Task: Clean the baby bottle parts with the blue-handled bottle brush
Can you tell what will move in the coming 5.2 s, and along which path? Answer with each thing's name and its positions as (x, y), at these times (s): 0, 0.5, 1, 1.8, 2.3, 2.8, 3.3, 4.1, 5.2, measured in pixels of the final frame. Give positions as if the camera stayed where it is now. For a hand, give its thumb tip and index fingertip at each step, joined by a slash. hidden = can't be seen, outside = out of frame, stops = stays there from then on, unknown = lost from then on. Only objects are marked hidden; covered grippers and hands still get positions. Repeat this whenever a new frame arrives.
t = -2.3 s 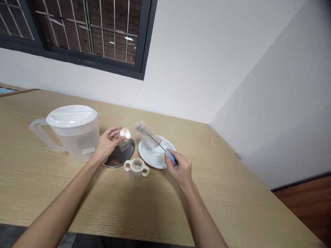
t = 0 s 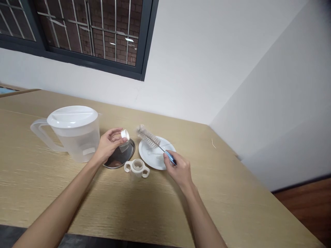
blue-handled bottle brush: (157, 145) (160, 143) (156, 145) (157, 144) (155, 145) (153, 146) (152, 149) (161, 142) (154, 146)
left hand: (127, 139)/(122, 129) (125, 138)/(122, 131) (123, 136)/(122, 128) (122, 134)/(123, 129) (130, 143)/(124, 129) (129, 144)/(125, 129) (129, 144)/(124, 129) (129, 144)/(128, 133) (130, 140)/(126, 129)

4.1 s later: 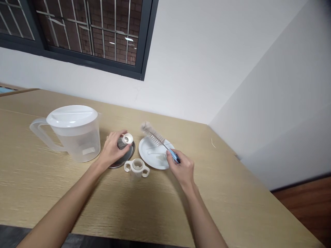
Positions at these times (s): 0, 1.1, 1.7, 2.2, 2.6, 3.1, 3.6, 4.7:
blue-handled bottle brush: (161, 142) (154, 145) (155, 145) (154, 145) (157, 143) (156, 144) (157, 144) (154, 145)
left hand: (129, 144)/(128, 133) (130, 140)/(126, 129) (127, 138)/(126, 129) (127, 137)/(127, 129) stops

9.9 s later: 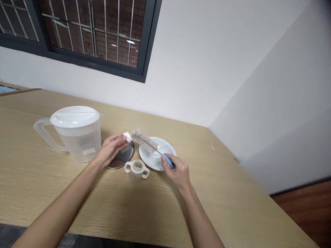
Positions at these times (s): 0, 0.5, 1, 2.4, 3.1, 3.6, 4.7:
blue-handled bottle brush: (153, 148) (155, 147) (156, 146) (170, 140) (193, 136) (195, 136) (195, 135)
white bottle collar ring: (127, 137) (127, 136) (127, 137) (118, 157) (120, 155) stops
clear silicone bottle nipple: hidden hidden hidden (162, 158) (162, 158) (162, 158) (165, 151)
left hand: (126, 137)/(126, 137) (125, 139)/(123, 133) (128, 140)/(126, 133) (123, 149)/(124, 146) (161, 160)/(165, 154) (163, 161)/(168, 153) (165, 160)/(167, 148)
right hand: (164, 159)/(164, 156) (165, 158)/(165, 156) (166, 158)/(165, 155) (177, 153)/(177, 152) (197, 148)/(194, 149) (200, 149)/(195, 149) (200, 148)/(195, 149)

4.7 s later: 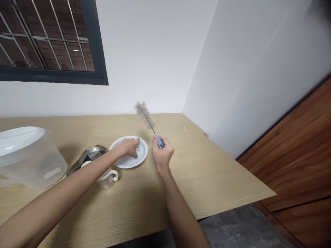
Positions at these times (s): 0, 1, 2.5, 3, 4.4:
blue-handled bottle brush: (151, 126) (131, 136) (119, 146) stops
clear silicone bottle nipple: (138, 148) (101, 142) (95, 146) stops
left hand: (136, 157)/(138, 145) (98, 144)/(100, 138) (88, 148)/(89, 142) (87, 147)/(90, 143) (88, 149)/(83, 141)
right hand: (156, 137)/(155, 138) (140, 145)/(141, 145) (129, 154)/(129, 152) stops

